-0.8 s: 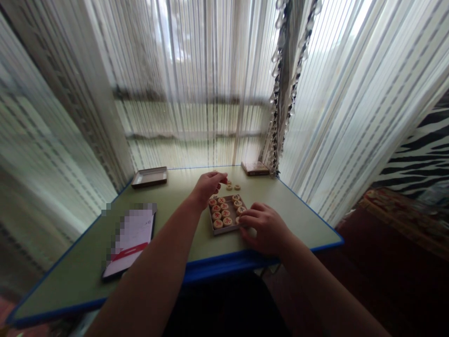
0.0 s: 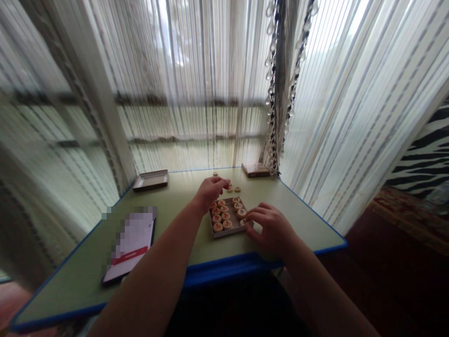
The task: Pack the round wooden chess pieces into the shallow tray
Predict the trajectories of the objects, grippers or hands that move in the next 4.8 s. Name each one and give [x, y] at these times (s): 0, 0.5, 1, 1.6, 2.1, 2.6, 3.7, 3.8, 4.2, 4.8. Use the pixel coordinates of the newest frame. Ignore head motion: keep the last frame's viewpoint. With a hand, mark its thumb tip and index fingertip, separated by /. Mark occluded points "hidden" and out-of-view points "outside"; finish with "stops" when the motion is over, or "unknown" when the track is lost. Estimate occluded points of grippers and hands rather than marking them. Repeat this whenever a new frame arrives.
round wooden chess piece: hidden hidden hidden [214, 189] [213, 190] [211, 191] [244, 203] [244, 203] [246, 204] [250, 202]
left hand: [231, 180]/[229, 187] [226, 179]/[226, 187] [214, 193]/[217, 193] [204, 192]/[207, 188] [212, 192]/[215, 186] [213, 186]/[212, 192] [247, 208]/[245, 199] [248, 208]/[246, 199] [247, 207]/[247, 205] [251, 208]/[249, 201]
right hand: [248, 226]/[245, 226] [245, 222]/[238, 206] [248, 214]/[243, 202] [248, 214]/[245, 204] [247, 214]/[245, 206] [248, 212]/[246, 207] [249, 211]/[244, 206] [249, 211]/[245, 206] [252, 209]/[247, 207] [254, 209]/[252, 200]

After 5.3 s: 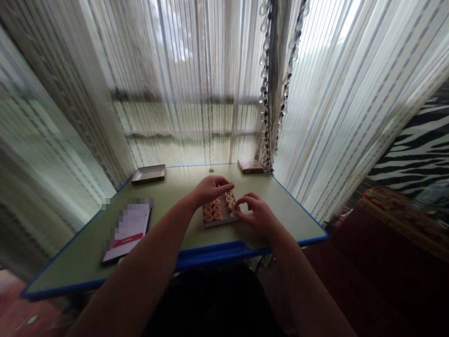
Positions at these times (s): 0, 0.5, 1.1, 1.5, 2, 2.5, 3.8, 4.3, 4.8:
left hand: [234, 188]/[232, 190] [230, 211]/[231, 212] [228, 214]/[226, 217] [226, 215]/[225, 220] [227, 217]/[224, 223] [216, 185]/[218, 186] [204, 182]/[204, 179] [200, 192]/[209, 183] [197, 188]/[203, 178]
right hand: [237, 213]/[236, 205] [237, 216]/[233, 209] [237, 215]/[234, 211] [237, 214]/[236, 211] [237, 213]/[236, 211] [243, 209]/[238, 206] [234, 185]/[233, 186] [234, 187]/[229, 185] [229, 187]/[226, 185]

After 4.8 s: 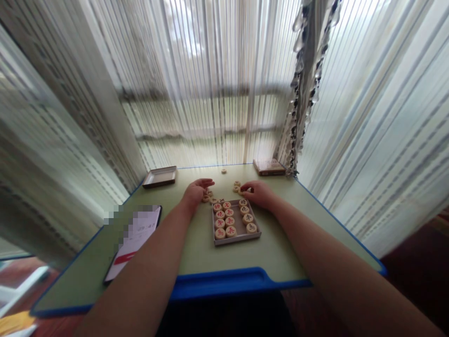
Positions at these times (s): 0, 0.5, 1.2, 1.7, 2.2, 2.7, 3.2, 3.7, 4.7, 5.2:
round wooden chess piece: [224, 171] [224, 171] [224, 171] [224, 171] [222, 173] [234, 191] [234, 204] stops
left hand: [208, 195]/[215, 183] [209, 198]/[224, 196] [202, 195]/[211, 186] [211, 179]/[216, 184] [208, 176]/[214, 184] [211, 181]/[214, 186] [214, 183]/[216, 187] stops
right hand: [243, 194]/[241, 192] [243, 184]/[237, 181] [242, 184]/[242, 192] [237, 185]/[238, 190] [224, 175]/[221, 174] [235, 192]/[233, 189] [234, 208]/[234, 206] [235, 210]/[233, 206] [236, 209]/[234, 208] [240, 201]/[239, 201]

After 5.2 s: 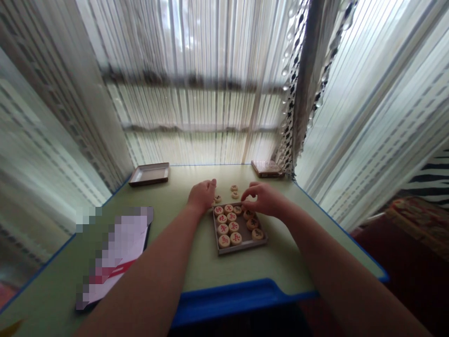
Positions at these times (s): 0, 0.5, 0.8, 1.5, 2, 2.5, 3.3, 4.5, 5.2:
round wooden chess piece: [217, 198] [217, 198] [217, 198] [218, 197] [231, 193] [235, 193] [237, 205] stops
left hand: [215, 179]/[215, 189] [214, 182]/[216, 188] [214, 188]/[215, 188] [220, 200]/[217, 194] [234, 192]/[228, 180] [231, 189]/[226, 175] [205, 189]/[207, 187] [213, 192]/[209, 192] [213, 194]/[209, 194]
right hand: [244, 203]/[241, 202] [238, 211]/[236, 209] [238, 201]/[239, 201] [242, 192]/[242, 195] [238, 198]/[232, 186] [236, 200]/[234, 194] [237, 210]/[236, 205] stops

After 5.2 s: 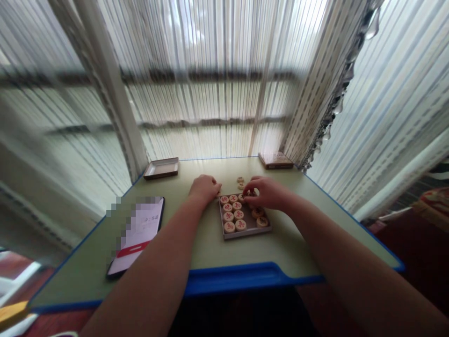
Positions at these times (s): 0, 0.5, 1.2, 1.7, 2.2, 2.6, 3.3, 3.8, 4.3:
round wooden chess piece: [218, 186] [224, 179] [238, 184] [238, 182] [239, 184] [241, 182] [247, 206] stops
left hand: [219, 185]/[216, 185] [225, 179]/[223, 176] [237, 183]/[237, 182] [238, 180]/[239, 182] [241, 179]/[242, 184] [242, 181]/[242, 185] [223, 180]/[218, 185] [224, 183]/[217, 188] [221, 184]/[214, 186]
right hand: [244, 199]/[243, 196] [245, 189]/[242, 188] [240, 189]/[238, 181] [241, 189]/[243, 178] [239, 191]/[240, 184] [242, 188]/[244, 178] [247, 208]/[247, 203] [248, 214]/[248, 210] [248, 212]/[247, 208]

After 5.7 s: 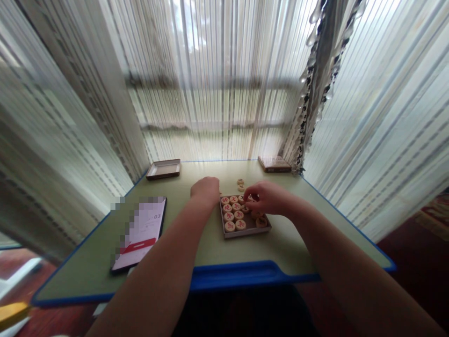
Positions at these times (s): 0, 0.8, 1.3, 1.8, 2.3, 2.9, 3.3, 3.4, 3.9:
round wooden chess piece: hidden hidden [218, 189] [215, 185] [243, 180] [244, 177] stops
left hand: [215, 190]/[217, 187] [216, 191]/[219, 188] [215, 193]/[218, 190] [216, 187]/[218, 184] [245, 186]/[244, 176] [246, 183]/[243, 177] [248, 181]/[247, 173] stops
right hand: [247, 205]/[245, 204] [244, 201]/[242, 197] [243, 201]/[243, 200] [246, 197]/[245, 196] [245, 179]/[245, 184] [246, 179]/[244, 175] [248, 177]/[244, 173] [248, 180]/[245, 173] [251, 182]/[247, 177]

